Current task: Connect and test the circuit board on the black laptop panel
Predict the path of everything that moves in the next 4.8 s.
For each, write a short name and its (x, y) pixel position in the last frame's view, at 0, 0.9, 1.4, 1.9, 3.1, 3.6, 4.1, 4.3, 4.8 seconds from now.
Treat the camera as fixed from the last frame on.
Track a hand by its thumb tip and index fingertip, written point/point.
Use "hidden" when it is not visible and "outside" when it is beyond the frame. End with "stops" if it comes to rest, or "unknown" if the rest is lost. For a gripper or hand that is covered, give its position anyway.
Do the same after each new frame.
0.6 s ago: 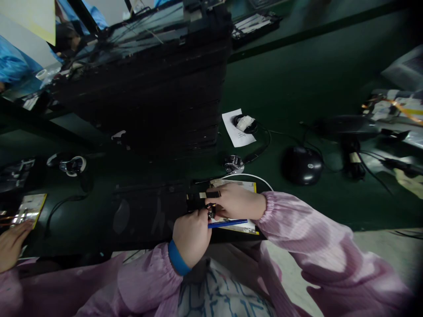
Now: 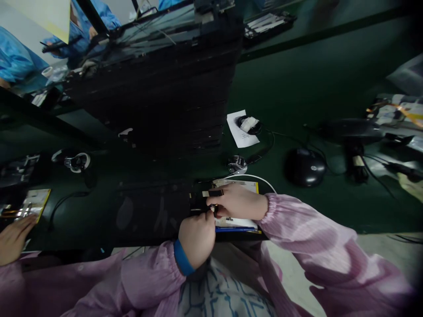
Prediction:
blue pen-shaped tool: (235, 230) (222, 186) (225, 191) (226, 191) (226, 189) (243, 211) (217, 191) (217, 188) (228, 207)
left hand: (208, 221)/(211, 217) (207, 193)/(203, 198) (209, 194)/(206, 195) (209, 194)/(206, 196) (216, 194)/(210, 194) (224, 210)/(220, 210) (210, 205)/(209, 207) (213, 207)/(211, 208) (213, 207)/(207, 213)
right hand: (217, 212)/(210, 207) (218, 226)/(216, 211) (219, 225)/(217, 206) (219, 225)/(217, 204) (211, 225)/(212, 201) (229, 210)/(225, 208) (221, 207)/(218, 203) (220, 205)/(218, 204) (223, 207)/(218, 205)

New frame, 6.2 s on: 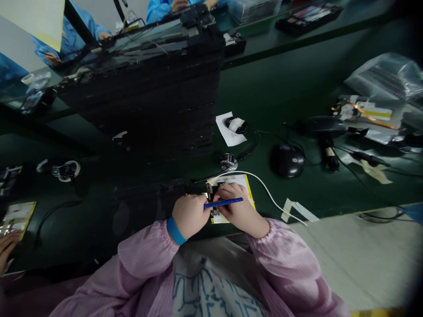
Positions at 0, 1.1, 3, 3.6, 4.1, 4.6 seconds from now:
blue pen-shaped tool: (223, 203) (223, 204) (68, 173) (87, 180) stops
left hand: (207, 205)/(205, 210) (207, 207)/(204, 211) (83, 181)/(87, 178) (98, 186)/(105, 184) (99, 186)/(105, 189) (100, 185)/(104, 189)
right hand: (218, 203)/(214, 203) (218, 205)/(213, 205) (215, 202)/(219, 187) (209, 208)/(216, 189) unknown

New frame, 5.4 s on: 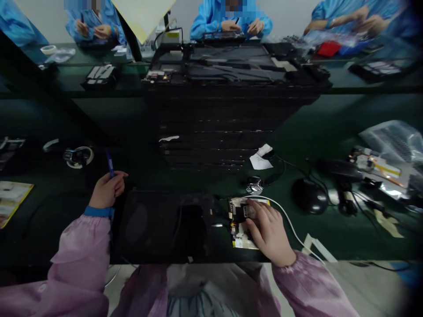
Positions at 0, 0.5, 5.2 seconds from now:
right hand: (248, 219)/(247, 201) (247, 219)/(246, 201) (238, 206)/(242, 204)

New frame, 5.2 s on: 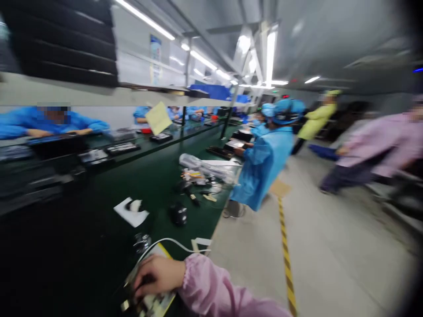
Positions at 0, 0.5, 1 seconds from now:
right hand: (134, 302)/(136, 295) (129, 308)/(135, 311) outside/(139, 312)

